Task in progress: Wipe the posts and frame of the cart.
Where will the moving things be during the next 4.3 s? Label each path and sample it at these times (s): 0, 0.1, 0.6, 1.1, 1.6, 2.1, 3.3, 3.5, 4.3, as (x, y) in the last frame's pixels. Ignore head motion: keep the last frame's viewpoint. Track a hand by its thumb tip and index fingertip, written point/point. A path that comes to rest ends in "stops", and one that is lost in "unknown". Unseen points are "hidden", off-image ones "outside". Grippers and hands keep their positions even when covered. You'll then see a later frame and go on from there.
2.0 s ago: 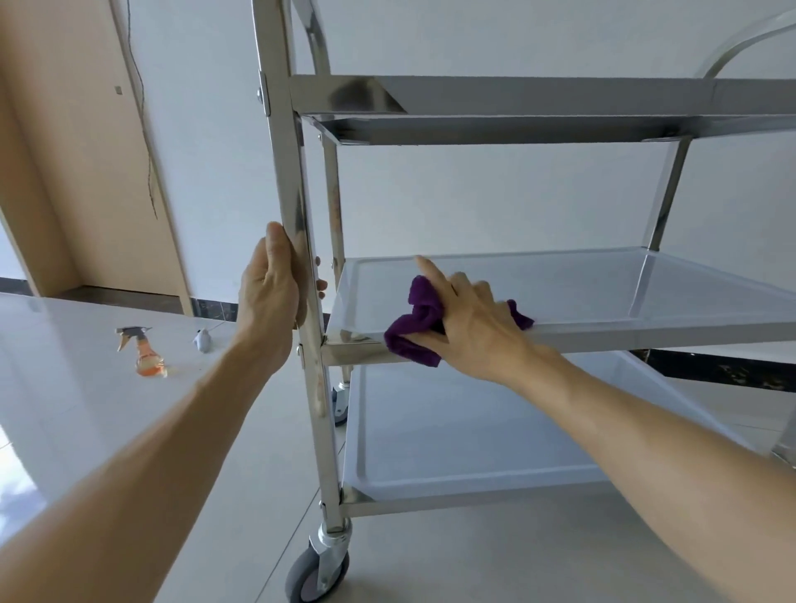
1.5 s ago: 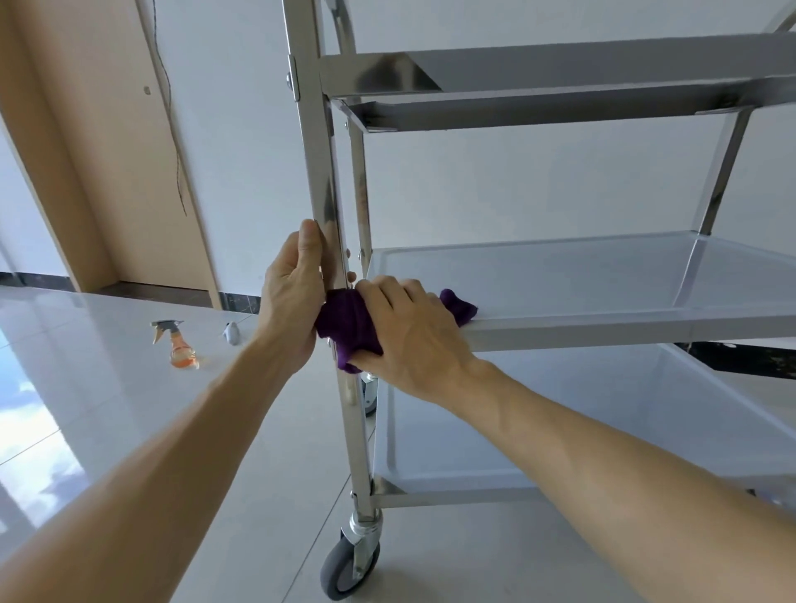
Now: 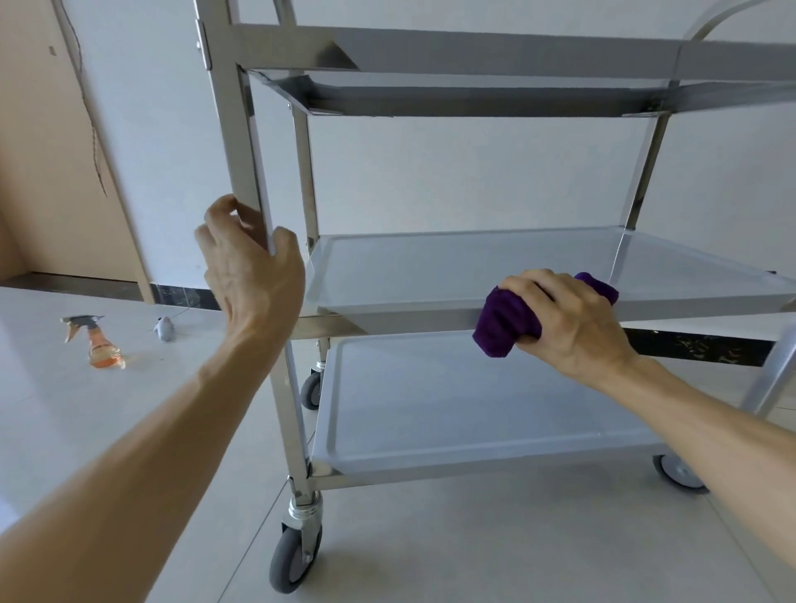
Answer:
purple towel: (512, 316) (508, 318) (459, 326) (583, 315) (540, 317) (592, 319) (551, 322) (574, 329) outside
three-tier steel cart: (498, 276) (498, 276) (480, 283) (481, 277) (471, 278) (461, 277) (393, 272) (392, 272) (397, 280)
left hand: (271, 232)/(243, 202) (250, 220)/(219, 171) (398, 290)/(400, 294) (427, 299)/(428, 297) (416, 297)/(421, 295) (391, 292)/(394, 300) (477, 318)/(483, 299) (479, 314)/(485, 294) (602, 305)/(603, 276)
right hand: (524, 323)/(511, 284) (516, 323)/(504, 287) (482, 334)/(451, 291) (576, 344)/(571, 289) (552, 342)/(522, 288) (593, 337)/(581, 292) (566, 334)/(549, 286) (600, 340)/(564, 293) (768, 231)/outside

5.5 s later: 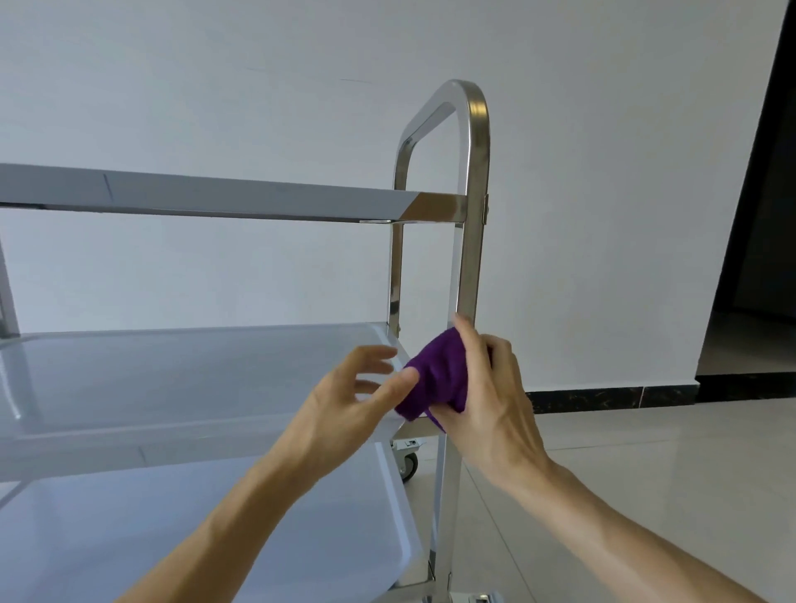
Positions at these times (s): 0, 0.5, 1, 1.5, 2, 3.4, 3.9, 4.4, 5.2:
purple towel: (438, 373) (369, 381) (370, 157) (380, 207) (285, 202) (270, 200) (232, 192) (127, 188) (162, 194)
three-tier steel cart: (187, 392) (187, 392) (187, 392) (187, 392) (187, 392) (224, 405) (256, 391) (279, 392) (361, 392)
left hand: (414, 369)/(405, 355) (326, 306)/(337, 310) (339, 71)/(342, 70) (381, 210)/(384, 139) (294, 217)/(290, 157) (279, 216)/(293, 165) (258, 211)/(269, 167) (133, 189)/(158, 154) (162, 211)/(187, 160)
right hand: (421, 401)/(456, 315) (388, 333)/(374, 300) (406, 96)/(403, 64) (403, 175)/(388, 166) (313, 168)/(310, 163) (377, 230)/(364, 197) (391, 220)/(377, 199) (466, 220)/(436, 196) (374, 224)/(357, 207)

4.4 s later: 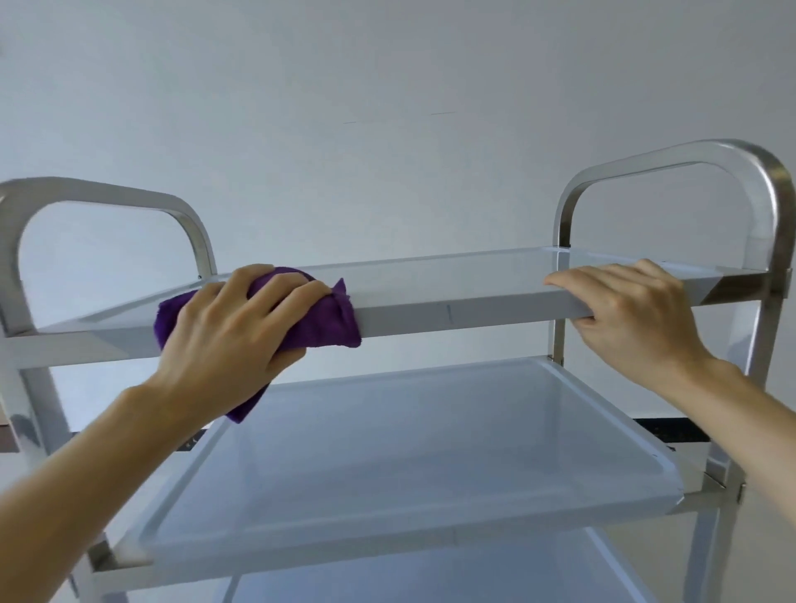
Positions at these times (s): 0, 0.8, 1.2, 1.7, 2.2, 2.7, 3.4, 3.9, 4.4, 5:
purple towel: (292, 321) (317, 321) (410, 320) (257, 340) (269, 484) outside outside (246, 587) outside outside
three-tier steel cart: (398, 441) (475, 445) (493, 441) (386, 510) stops
left hand: (297, 322)/(311, 285) (318, 334)/(334, 288) (450, 323)/(430, 280) (256, 317)/(284, 298) (252, 455)/(252, 439) outside/(145, 588) outside (242, 571)/(209, 557) outside outside/(302, 576)
right hand: (598, 303)/(562, 281) (499, 319)/(481, 304) (512, 316)/(501, 305) (466, 335)/(466, 290) (442, 492)/(422, 471) outside outside outside outside outside/(384, 588)

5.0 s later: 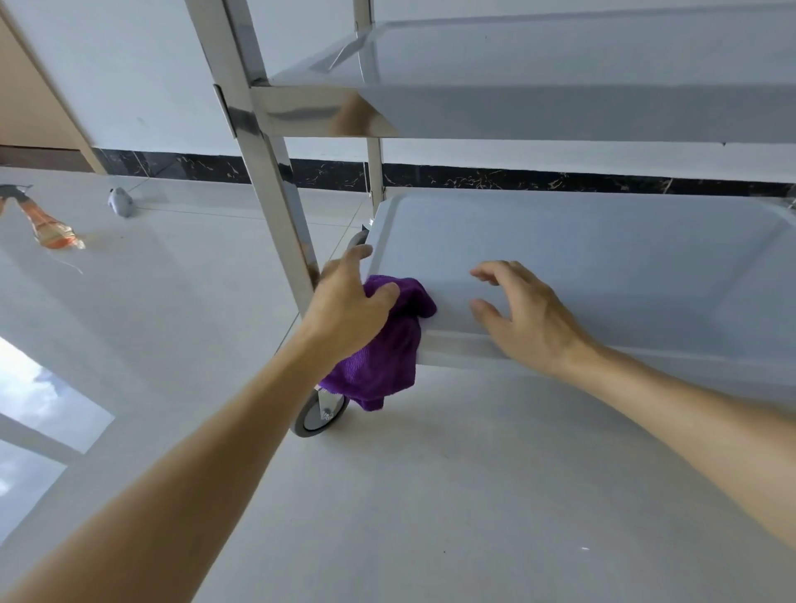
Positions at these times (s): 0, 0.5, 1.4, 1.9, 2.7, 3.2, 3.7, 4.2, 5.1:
purple towel: (386, 342) (349, 335) (363, 321) (585, 353) (536, 337) (689, 352) (627, 346) (718, 355) outside
three-tier steel cart: (597, 75) (597, 75) (597, 75) (700, 62) (671, 83) (666, 83) (667, 82) (663, 77) (583, 76)
left hand: (390, 283)/(370, 246) (299, 275)/(274, 264) (305, 292)/(285, 256) (340, 307)/(319, 267) (478, 369)/(478, 301) (464, 367)/(472, 309) (452, 371)/(464, 317) (578, 373)/(629, 314) (448, 365)/(501, 325)
right hand: (476, 301)/(473, 273) (319, 377)/(345, 290) (369, 355)/(336, 302) (574, 400)/(570, 302) (527, 382)/(523, 303) (683, 410)/(682, 332) (643, 398)/(620, 320) (713, 396)/(708, 326) outside

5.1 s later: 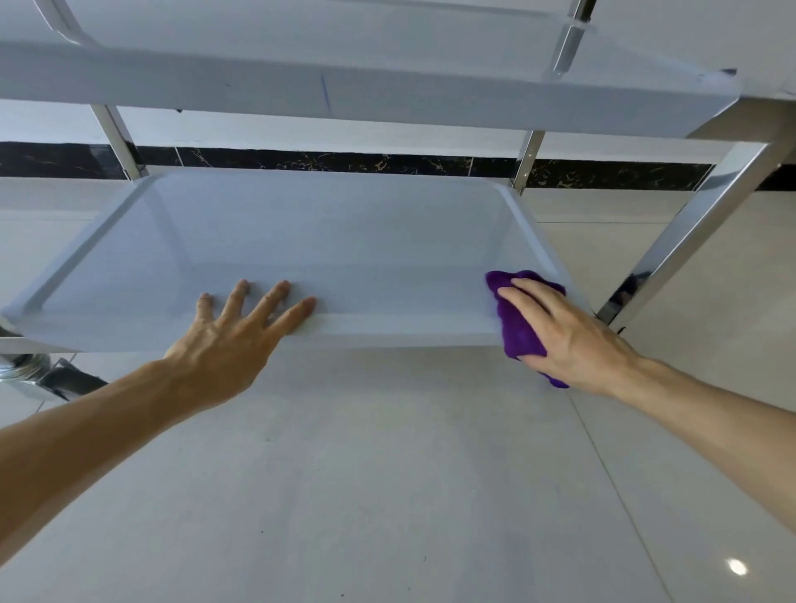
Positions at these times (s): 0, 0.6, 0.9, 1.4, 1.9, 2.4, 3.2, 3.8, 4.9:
purple towel: (522, 318) (508, 312) (557, 318) (590, 324) outside hidden outside outside outside
three-tier steel cart: (298, 56) (300, 63) (315, 56) (315, 56) (315, 56) (315, 56) outside outside outside
left hand: (239, 350)/(290, 303) (381, 339)/(397, 302) (396, 332)/(411, 293) (436, 308)/(454, 281) unknown
right hand: (521, 357)/(508, 287) (509, 352)/(497, 283) (585, 361)/(550, 290) (601, 343)/(564, 277) unknown

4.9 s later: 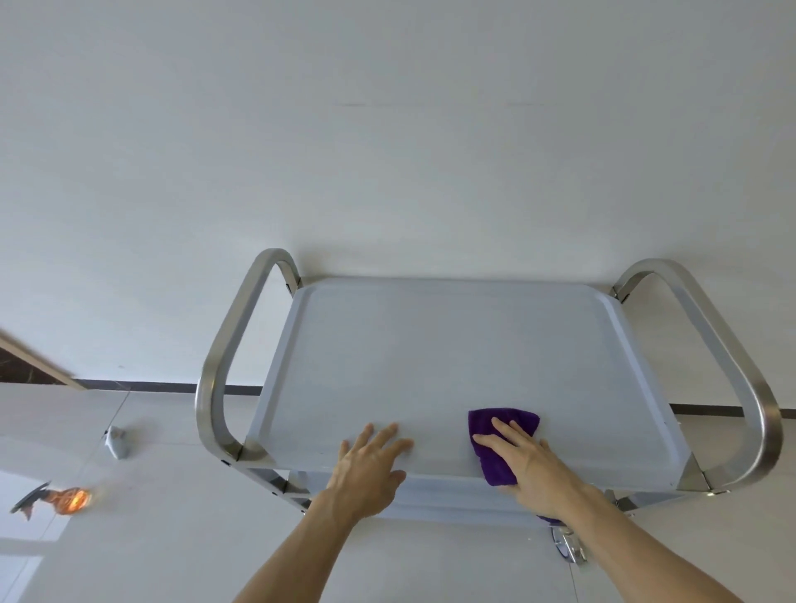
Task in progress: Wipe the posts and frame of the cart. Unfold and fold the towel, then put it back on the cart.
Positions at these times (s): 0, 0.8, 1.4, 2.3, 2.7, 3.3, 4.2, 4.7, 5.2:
purple towel: (500, 441) (383, 388) (428, 356) (413, 351) (420, 285) (456, 291) (414, 420) (400, 388) (394, 391)
three-tier steel cart: (454, 441) (453, 423) stops
left hand: (400, 467)/(410, 433) (390, 333)/(417, 350) (427, 332)/(447, 326) (396, 325)/(371, 334) (391, 291)/(358, 283) (347, 353)/(322, 370) (303, 512)/(300, 500) (291, 383)/(297, 376) (296, 443)/(290, 445)
right hand: (500, 481)/(477, 431) (340, 447)/(383, 316) (450, 310)/(451, 326) (460, 279)/(468, 272) (466, 214)/(474, 203) (551, 93)/(544, 82) (565, 482)/(563, 468) (514, 343)/(508, 345) (497, 406)/(505, 406)

